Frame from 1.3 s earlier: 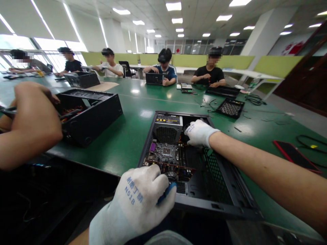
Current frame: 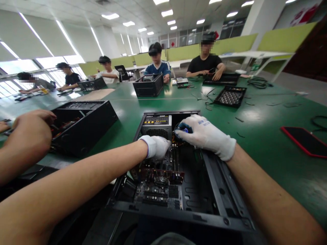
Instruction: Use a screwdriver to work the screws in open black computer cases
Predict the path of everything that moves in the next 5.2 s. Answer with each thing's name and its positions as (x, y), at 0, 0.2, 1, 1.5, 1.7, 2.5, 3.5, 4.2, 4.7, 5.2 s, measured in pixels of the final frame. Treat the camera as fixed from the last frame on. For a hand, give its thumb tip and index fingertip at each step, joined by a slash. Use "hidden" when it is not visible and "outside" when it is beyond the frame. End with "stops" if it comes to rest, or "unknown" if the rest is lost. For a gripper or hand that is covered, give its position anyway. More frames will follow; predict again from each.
black computer case with red expansion card: (174, 170) (174, 170) (174, 170) (174, 170) (174, 170) (174, 170) (174, 170) (172, 173) (165, 169) (103, 148)
left hand: (161, 157)/(167, 149) (160, 158)/(166, 149) (161, 152)/(167, 145) (162, 155)/(166, 148) (163, 154)/(166, 148) (161, 155)/(166, 149) (160, 159)/(166, 150) (170, 154)/(169, 143) (159, 152)/(153, 158) (87, 128)/(95, 129)
right hand: (176, 131)/(181, 130) (176, 132)/(180, 130) (176, 135)/(179, 130) (176, 135)/(180, 131) (176, 135)/(180, 131) (176, 135)/(180, 131) (176, 134)/(179, 130) (199, 129)/(198, 120) (209, 146)/(203, 131) unknown

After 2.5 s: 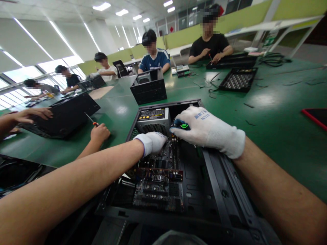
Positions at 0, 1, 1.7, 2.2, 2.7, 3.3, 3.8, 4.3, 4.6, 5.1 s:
black computer case with red expansion card: (173, 170) (173, 170) (169, 172) (163, 167) (101, 149) (59, 136) stops
black computer case with gray power supply: (149, 88) (149, 88) (149, 88) (149, 88) (149, 88) (149, 88) (149, 88) (149, 88) (149, 92) (153, 110)
left hand: (161, 151)/(166, 144) (159, 155)/(166, 146) (169, 150)/(168, 139) (148, 151)/(144, 158) (77, 129)/(87, 129) (137, 161)/(138, 162) unknown
right hand: (172, 130)/(177, 125) (171, 129)/(176, 123) (197, 121)/(197, 110) (209, 140)/(204, 123) unknown

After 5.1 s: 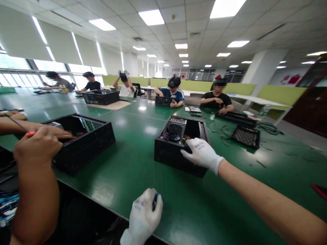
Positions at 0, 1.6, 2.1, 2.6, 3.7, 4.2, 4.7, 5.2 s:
black computer case with gray power supply: (182, 144) (227, 213) (226, 213) (226, 214) (225, 212) stops
green memory stick: hidden hidden hidden (208, 199) (206, 186) hidden hidden hidden
left hand: (158, 195)/(158, 198) outside outside outside outside outside outside outside

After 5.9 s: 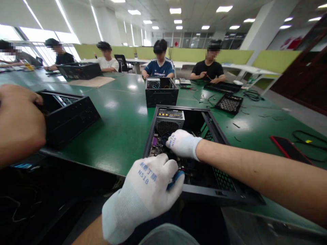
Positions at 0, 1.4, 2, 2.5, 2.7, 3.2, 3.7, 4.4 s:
dark CPU fan with yellow logo: (167, 141) (212, 125) (223, 121) (223, 122) (223, 123) (225, 126) stops
left hand: (178, 173)/(171, 178) (178, 160)/(177, 154) (171, 150)/(174, 141) (167, 150)/(170, 144) (167, 148)/(170, 143) (169, 148)/(171, 143) (168, 143)/(170, 140) (166, 142)/(168, 139)
right hand: (173, 150)/(172, 149) (192, 127)/(192, 127) stops

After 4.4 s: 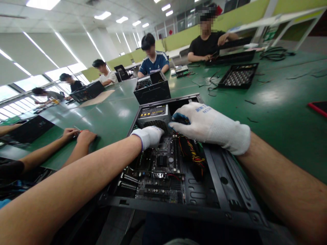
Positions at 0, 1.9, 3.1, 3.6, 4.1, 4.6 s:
black computer case with gray power supply: (175, 160) (171, 164) (108, 136) (65, 139) stops
black computer case with green motherboard: (152, 89) (152, 89) (152, 89) (152, 89) (150, 89) (150, 99)
left hand: (158, 143)/(162, 138) (174, 145)/(172, 137) (138, 169)/(140, 169) (137, 162)/(138, 164) (36, 106)/(59, 120) (136, 160)/(137, 164)
right hand: (171, 125)/(175, 121) (191, 119)/(196, 102) (112, 124)/(125, 111) (143, 106)/(148, 95) (153, 94)/(155, 86) (150, 103)/(155, 97)

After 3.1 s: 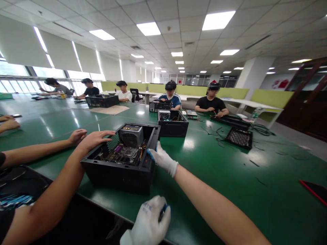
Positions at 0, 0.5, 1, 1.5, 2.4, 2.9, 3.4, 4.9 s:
black computer case with gray power supply: (127, 155) (85, 144) stops
black computer case with green motherboard: (173, 123) (173, 123) (171, 123) (175, 134) (213, 193) (221, 214) (224, 217) (227, 217)
CPU fan with light blue blades: hidden hidden hidden (217, 195) (217, 195) (217, 195) (200, 194) (219, 184)
left hand: (166, 207)/(167, 207) (161, 197)/(161, 200) (97, 114)/(104, 129) (160, 194)/(160, 200) (210, 227)/(201, 234) outside outside outside
right hand: (147, 148)/(155, 138) (167, 137)/(171, 129) (173, 128)/(176, 122) (176, 137)/(179, 133) outside (221, 226)/(219, 211) (199, 193)/(183, 172) (217, 188)/(218, 173)

